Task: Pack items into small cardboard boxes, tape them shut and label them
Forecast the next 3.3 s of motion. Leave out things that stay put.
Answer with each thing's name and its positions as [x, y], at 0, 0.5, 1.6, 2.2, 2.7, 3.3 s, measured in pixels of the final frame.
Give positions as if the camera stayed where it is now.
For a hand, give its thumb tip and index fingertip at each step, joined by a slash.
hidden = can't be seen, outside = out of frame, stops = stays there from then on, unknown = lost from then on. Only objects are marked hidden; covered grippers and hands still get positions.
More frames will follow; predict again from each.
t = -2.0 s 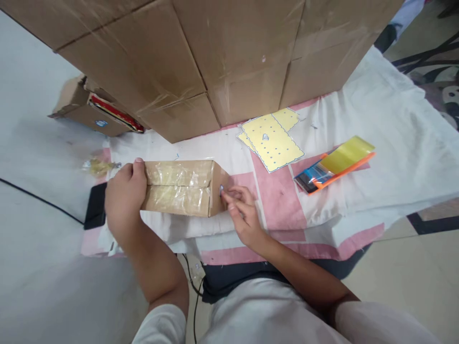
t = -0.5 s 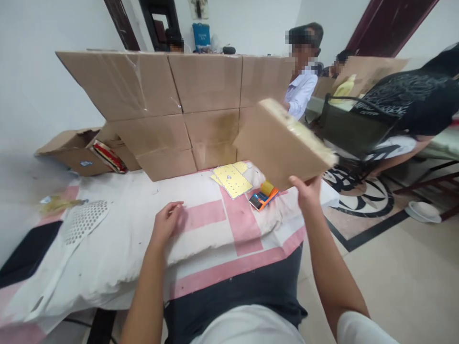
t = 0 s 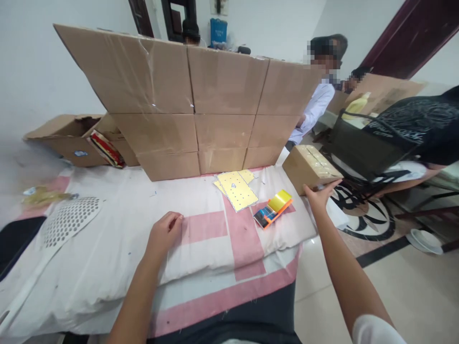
left hand: [181, 217]/[181, 223] [172, 216]/[174, 227] [215, 193]/[216, 199] [153, 193]/[152, 196] [217, 186]/[220, 187] [138, 187]/[135, 181]
right hand: [300, 189]/[336, 182] [287, 168]/[300, 160] [291, 175]/[297, 164] stops

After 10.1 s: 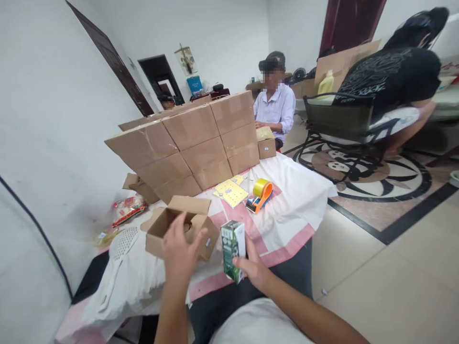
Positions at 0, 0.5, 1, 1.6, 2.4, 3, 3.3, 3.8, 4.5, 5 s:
small cardboard box with notched flaps: [183, 232] [197, 231] [194, 228] [199, 245] [200, 228] [202, 229] [203, 230] [202, 228] [193, 218] [190, 212]
green and white drink carton: [233, 250] [244, 241] [229, 203] [178, 234] [194, 230] [198, 226] [196, 230] [194, 224] [192, 219] hidden
left hand: [205, 230]/[194, 219] [202, 244]/[198, 237] [176, 261]/[181, 261] [163, 261]/[163, 267] [165, 243]/[162, 246] [167, 243]/[164, 247] [167, 244]/[165, 249] [167, 246]/[166, 251] [161, 234]/[160, 236] [166, 230]/[173, 222]
right hand: [231, 261]/[230, 232] [247, 229]/[238, 220] [228, 193]/[225, 193] [184, 243]/[170, 223] [199, 227]/[191, 225] [207, 225]/[196, 221] [206, 232]/[193, 227] [198, 219]/[191, 218] [194, 202]/[189, 196] [209, 189]/[207, 181]

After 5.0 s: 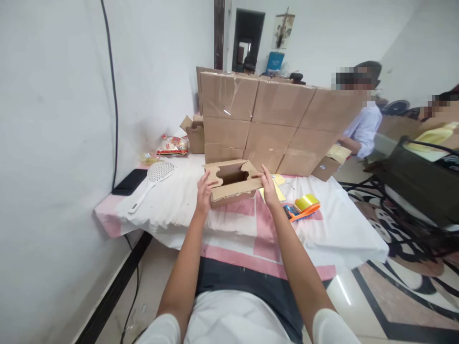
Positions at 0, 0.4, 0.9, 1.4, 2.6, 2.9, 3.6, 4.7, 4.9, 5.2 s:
small cardboard box with notched flaps: [232, 183] [235, 188] [234, 186] [235, 183] [243, 178] [243, 179] stops
left hand: [210, 186]/[214, 183] [197, 178]/[210, 187] [212, 182]/[203, 168] [210, 180]/[212, 161] [243, 177]/[245, 171] [244, 176]/[246, 176] [243, 174]/[245, 176] [240, 178]/[242, 179] [242, 174]/[243, 165] [244, 175]/[243, 174]
right hand: [263, 175]/[261, 165] [253, 204]/[266, 175] [253, 181]/[256, 168] [257, 177]/[260, 162] [260, 178]/[266, 164] [261, 180]/[278, 164] [261, 178]/[268, 167] [260, 177]/[262, 168] [260, 177]/[261, 168] [266, 176]/[259, 177]

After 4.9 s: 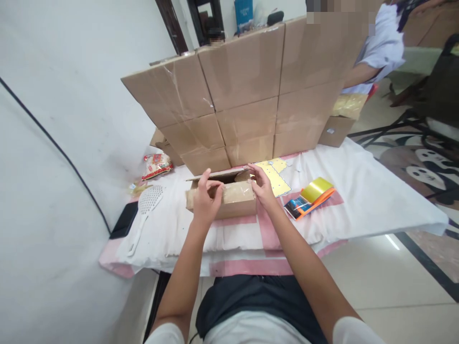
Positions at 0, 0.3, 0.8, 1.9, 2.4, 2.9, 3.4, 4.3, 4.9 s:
small cardboard box with notched flaps: [225, 193] [226, 194] [217, 194] [210, 191] stops
small white and blue label sticker: hidden hidden hidden hidden [248, 182] [241, 189] stops
left hand: [220, 187]/[218, 176] [224, 186]/[224, 183] [226, 201]/[223, 187] [223, 197]/[217, 191] [221, 197]/[217, 190] [218, 198]/[214, 190] [218, 199]/[214, 191] stops
right hand: [246, 179]/[246, 166] [253, 178]/[246, 180] [280, 169]/[276, 168] [269, 158]/[267, 161] [247, 179]/[246, 181] [244, 191]/[240, 189] [245, 196]/[236, 192] [237, 190]/[234, 189] [242, 191]/[238, 191]

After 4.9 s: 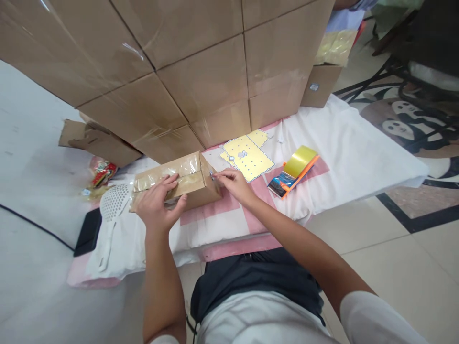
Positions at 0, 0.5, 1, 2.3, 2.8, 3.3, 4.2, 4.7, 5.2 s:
orange and blue tape dispenser with yellow tape: [294, 172] [286, 170] [256, 163] [260, 165] [263, 165] [265, 168] [255, 169] [257, 167] hidden
left hand: [184, 194]/[179, 186] [186, 193]/[180, 186] [234, 198]/[232, 183] [258, 186]/[257, 188] [260, 197]/[258, 196] [261, 197]/[258, 196] [248, 189]/[252, 187] [253, 183]/[258, 180] [257, 178]/[262, 178]
right hand: [218, 176]/[213, 178] [291, 161]/[289, 161] [262, 145]/[251, 156] [268, 145]/[263, 165] [281, 140]/[272, 154] [278, 139]/[264, 149] [265, 145]/[254, 161] [260, 145]/[257, 161] unknown

